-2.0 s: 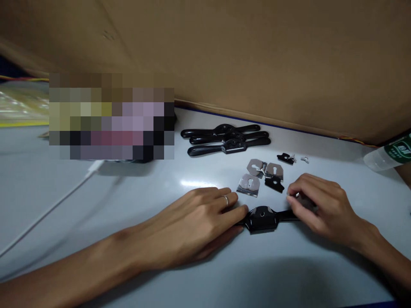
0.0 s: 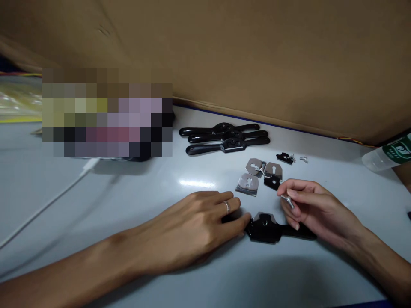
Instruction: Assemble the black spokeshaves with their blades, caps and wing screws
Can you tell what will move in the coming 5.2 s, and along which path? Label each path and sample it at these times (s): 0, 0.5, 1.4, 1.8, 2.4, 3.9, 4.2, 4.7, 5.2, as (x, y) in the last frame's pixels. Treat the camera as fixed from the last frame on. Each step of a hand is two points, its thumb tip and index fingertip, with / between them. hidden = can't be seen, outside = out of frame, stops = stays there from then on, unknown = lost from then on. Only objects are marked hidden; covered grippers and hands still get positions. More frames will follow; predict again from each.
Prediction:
black spokeshave cap: (309, 195) (309, 195) (309, 195) (309, 195) (290, 180) stops
silver wing screw: (288, 201) (273, 196) stops
silver wing screw: (292, 157) (292, 157) (292, 157) (292, 157) (292, 157) (307, 173) (304, 175) (301, 172) (285, 170)
right hand: (284, 193)/(278, 198) (284, 191)/(277, 192) (312, 170)/(319, 179) (312, 200)/(329, 200) (309, 157)/(307, 150) (312, 177)/(309, 178) (305, 170)/(309, 176) (305, 171)/(297, 160) (313, 154)/(311, 160)

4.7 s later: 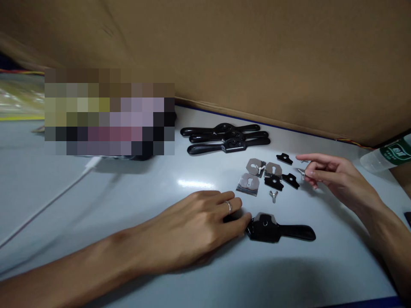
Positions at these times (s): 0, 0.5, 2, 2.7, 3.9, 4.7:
silver wing screw: (301, 172) (286, 170) stops
silver wing screw: (304, 160) (304, 160) (303, 164) (288, 199) (262, 217) (265, 224)
right hand: (305, 171)/(297, 160) (313, 155)/(311, 160) (307, 166)/(303, 160) (286, 192)/(288, 195) (267, 217)/(263, 225) (268, 217)/(267, 227)

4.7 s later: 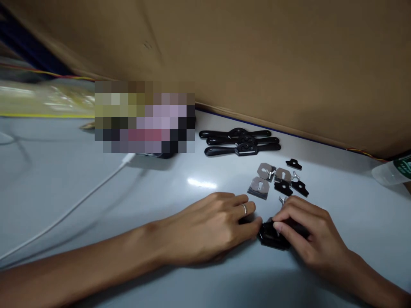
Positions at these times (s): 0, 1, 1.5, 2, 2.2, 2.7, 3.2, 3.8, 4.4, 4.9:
black spokeshave with blade and cap: (274, 235) (274, 233) (275, 235) (275, 234) (278, 234) (278, 234) (275, 226) stops
silver wing screw: (276, 228) (276, 226) (275, 225) (276, 227) (279, 229) (280, 230) (274, 220) stops
right hand: (279, 222)/(278, 232) (283, 217)/(287, 239) (275, 223)/(277, 234) (285, 219)/(293, 243) (298, 220)/(286, 226) (306, 222)/(293, 237) (296, 215)/(280, 210) (300, 218)/(288, 227) (295, 220)/(283, 223) (298, 222)/(285, 233)

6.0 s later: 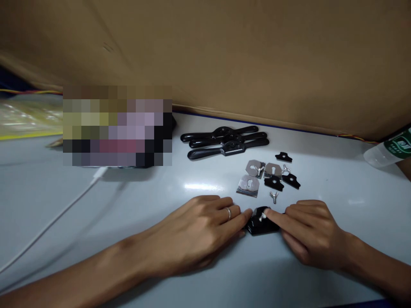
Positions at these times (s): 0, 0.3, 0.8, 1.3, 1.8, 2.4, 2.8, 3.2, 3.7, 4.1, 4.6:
right hand: (285, 217)/(266, 214) (279, 222)/(269, 224) (291, 213)/(280, 226) (288, 214)/(270, 216) (288, 215)/(276, 229) (281, 219)/(262, 214) (286, 213)/(270, 215) (287, 214)/(275, 226) (279, 222)/(265, 224) (285, 216)/(266, 217) (286, 214)/(270, 220)

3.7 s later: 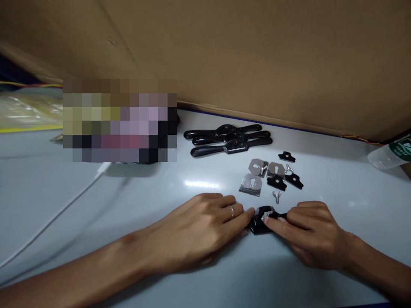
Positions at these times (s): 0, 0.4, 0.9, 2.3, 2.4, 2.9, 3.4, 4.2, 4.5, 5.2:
right hand: (282, 222)/(268, 223) (288, 216)/(269, 217) (289, 214)/(273, 220) (284, 219)/(270, 220) (283, 222)/(269, 223) (284, 216)/(268, 211) (286, 220)/(273, 222) (288, 210)/(280, 221) (287, 211)/(270, 204) (286, 212)/(270, 207)

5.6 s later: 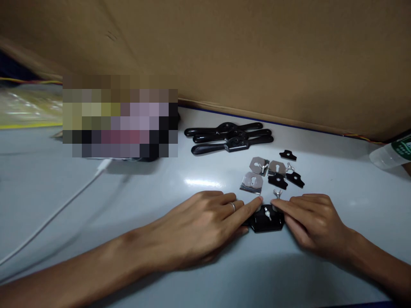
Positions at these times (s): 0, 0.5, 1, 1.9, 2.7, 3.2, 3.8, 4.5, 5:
left hand: (245, 223)/(262, 201) (245, 222)/(262, 204) (243, 223)/(254, 217) (238, 222)/(254, 217) (246, 224)/(260, 206) (244, 224)/(255, 213) stops
right hand: (287, 208)/(273, 204) (287, 209)/(273, 205) (288, 207)/(278, 214) (288, 207)/(277, 214) (288, 207)/(280, 218) (291, 209)/(284, 223) (291, 208)/(283, 221) (287, 217)/(282, 235) (281, 223)/(269, 226)

